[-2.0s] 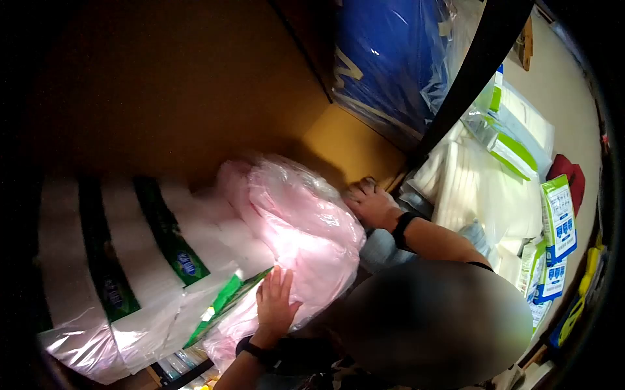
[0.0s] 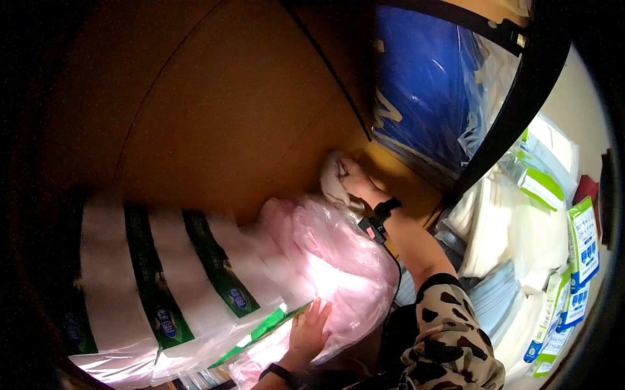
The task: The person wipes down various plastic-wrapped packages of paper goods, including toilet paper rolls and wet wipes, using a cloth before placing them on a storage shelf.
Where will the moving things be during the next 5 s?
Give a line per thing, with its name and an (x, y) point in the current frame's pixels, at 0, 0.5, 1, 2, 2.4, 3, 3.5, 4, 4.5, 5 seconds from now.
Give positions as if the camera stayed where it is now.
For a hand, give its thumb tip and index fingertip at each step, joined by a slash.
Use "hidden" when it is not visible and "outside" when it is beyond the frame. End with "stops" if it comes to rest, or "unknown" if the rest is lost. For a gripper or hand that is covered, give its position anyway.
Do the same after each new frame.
beige cleaning cloth: (335, 179) (269, 161) (361, 173) (411, 218) (416, 232) (416, 347) outside outside outside outside
left hand: (332, 333)/(329, 305) (331, 333)/(329, 305) (332, 333)/(330, 304) (330, 335)/(330, 307) (325, 335)/(329, 313) (331, 380)/(322, 352) outside outside outside outside
right hand: (345, 175)/(342, 157) (282, 179)/(270, 173) (362, 193)/(348, 178) (398, 242)/(392, 233) (406, 249)/(396, 244) (425, 345)/(415, 315) outside outside outside outside

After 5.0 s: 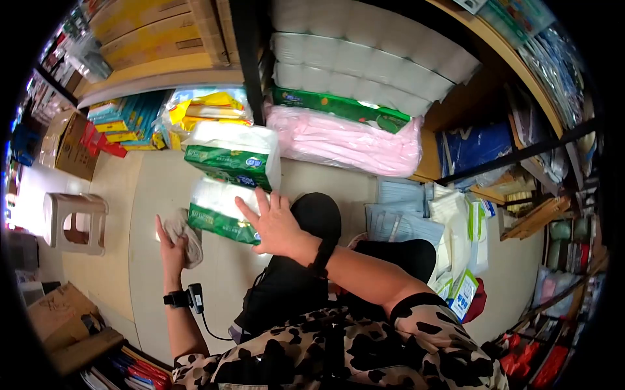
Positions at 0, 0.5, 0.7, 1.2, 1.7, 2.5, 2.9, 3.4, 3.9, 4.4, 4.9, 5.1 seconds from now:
beige cleaning cloth: (186, 237) (201, 254) (204, 252) (198, 279) outside (518, 199) (486, 138) (459, 163) (431, 182) (419, 177) stops
green and white toilet paper pack: (227, 210) (235, 223) (242, 221) (228, 235) (432, 277) (536, 221) (504, 166) (485, 143) (472, 142) (469, 137) (466, 132) (467, 129)
left hand: (183, 236)/(162, 216) (209, 246)/(198, 207) (213, 245)/(204, 217) (204, 264)/(190, 237) (291, 376)/(205, 338) (527, 202)/(542, 176) (494, 144)/(499, 128) (465, 156)/(464, 145) (435, 173)/(434, 166) (421, 172)/(421, 164) (425, 172)/(424, 164) (426, 173)/(425, 166)
right hand: (257, 246)/(239, 198) (266, 255)/(260, 205) (274, 229)/(285, 193) (272, 238)/(279, 209) (531, 335)/(528, 292) (544, 269)/(543, 252) (512, 202)/(513, 195) (501, 159)/(497, 159) (472, 175)/(463, 174) (461, 163)/(457, 156) (449, 154)/(447, 154) (453, 154)/(453, 153)

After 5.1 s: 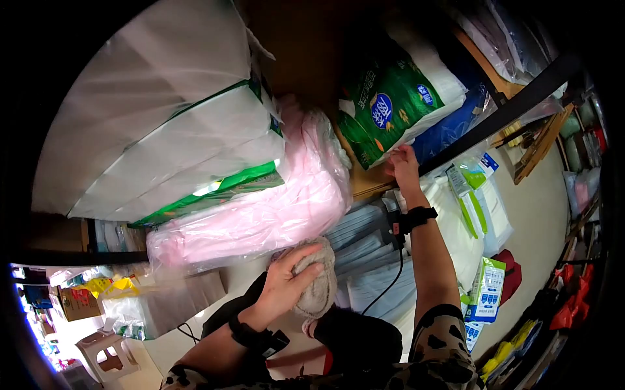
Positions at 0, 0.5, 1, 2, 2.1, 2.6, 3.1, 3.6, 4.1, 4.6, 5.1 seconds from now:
beige cleaning cloth: (314, 278) (300, 315) outside outside outside (199, 363) (192, 372) hidden hidden hidden (516, 246)
green and white toilet paper pack: (159, 307) (159, 307) (159, 307) (156, 316) (159, 322) (165, 338) (163, 316) (161, 337) (467, 323) (484, 226) (439, 152)
left hand: (319, 267)/(318, 248) (293, 301)/(286, 264) (173, 385)/(143, 358) (129, 351)/(128, 349) (136, 356)/(136, 354) (151, 368)/(147, 363) (132, 360)/(137, 341) outside outside/(346, 339) (391, 279)/(368, 239) (389, 186)/(364, 165)
right hand: (393, 153)/(395, 147) (333, 297)/(336, 257) outside/(293, 373) (211, 384)/(202, 370) (191, 387)/(193, 372) (164, 364)/(161, 355) (152, 355)/(155, 349) unknown

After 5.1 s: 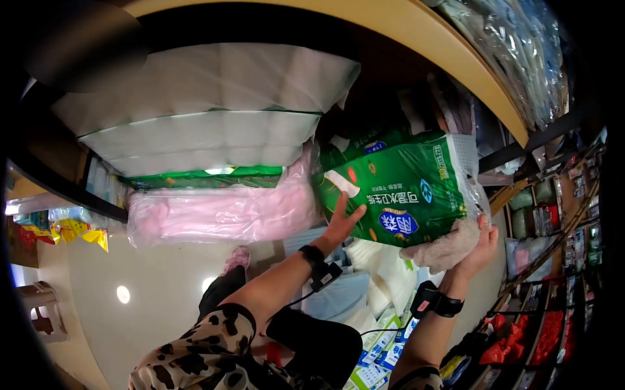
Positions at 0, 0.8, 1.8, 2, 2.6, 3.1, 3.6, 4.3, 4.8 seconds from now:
beige cleaning cloth: (445, 249) (409, 244) (321, 213) (324, 219) (319, 231) (319, 211) (314, 206) (362, 243) (299, 274)
green and white toilet paper pack: (400, 193) (381, 189) (377, 150) (375, 155) (354, 153) (344, 142) (339, 135) (363, 145) (356, 155)
left hand: (362, 207)/(345, 189) (358, 198)/(338, 186) (353, 170)/(336, 153) (348, 164)/(335, 146) (402, 180)/(415, 162) (391, 172)/(408, 172) (389, 151)/(397, 136) (390, 159)/(403, 131) (305, 251)/(303, 239)
right hand: (485, 218)/(482, 231) (436, 221)/(431, 217) (335, 197)/(357, 193) (335, 203)/(358, 194) (339, 212)/(342, 215) (347, 197)/(334, 194) (337, 187)/(330, 189) (387, 221)/(378, 217) (322, 245)/(312, 236)

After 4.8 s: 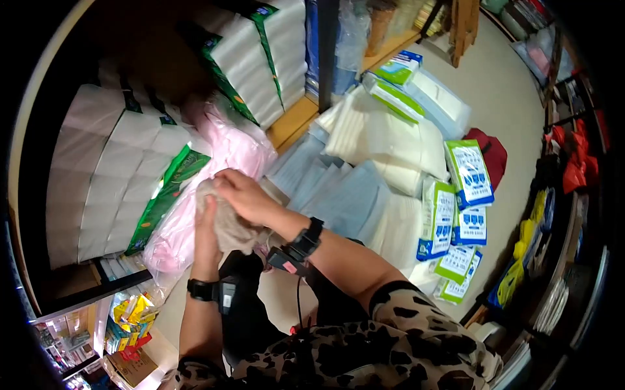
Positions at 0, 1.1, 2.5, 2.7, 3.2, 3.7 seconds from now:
beige cleaning cloth: (229, 219) (229, 293) (228, 381) (226, 357) (197, 340) (213, 369)
flat white, blue and lime wipes pack: (436, 218) (435, 215) (245, 302) (249, 301) (255, 311) (250, 312)
left hand: (210, 198)/(217, 186) (197, 285)/(209, 271) (265, 378)/(235, 362) (243, 350)/(211, 333) (188, 339)/(187, 324) (186, 371)/(193, 351)
right hand: (219, 182)/(218, 179) (437, 248)/(428, 250) (290, 353)/(278, 340) (288, 354)/(277, 340) (285, 359)/(277, 336) (269, 361)/(263, 324)

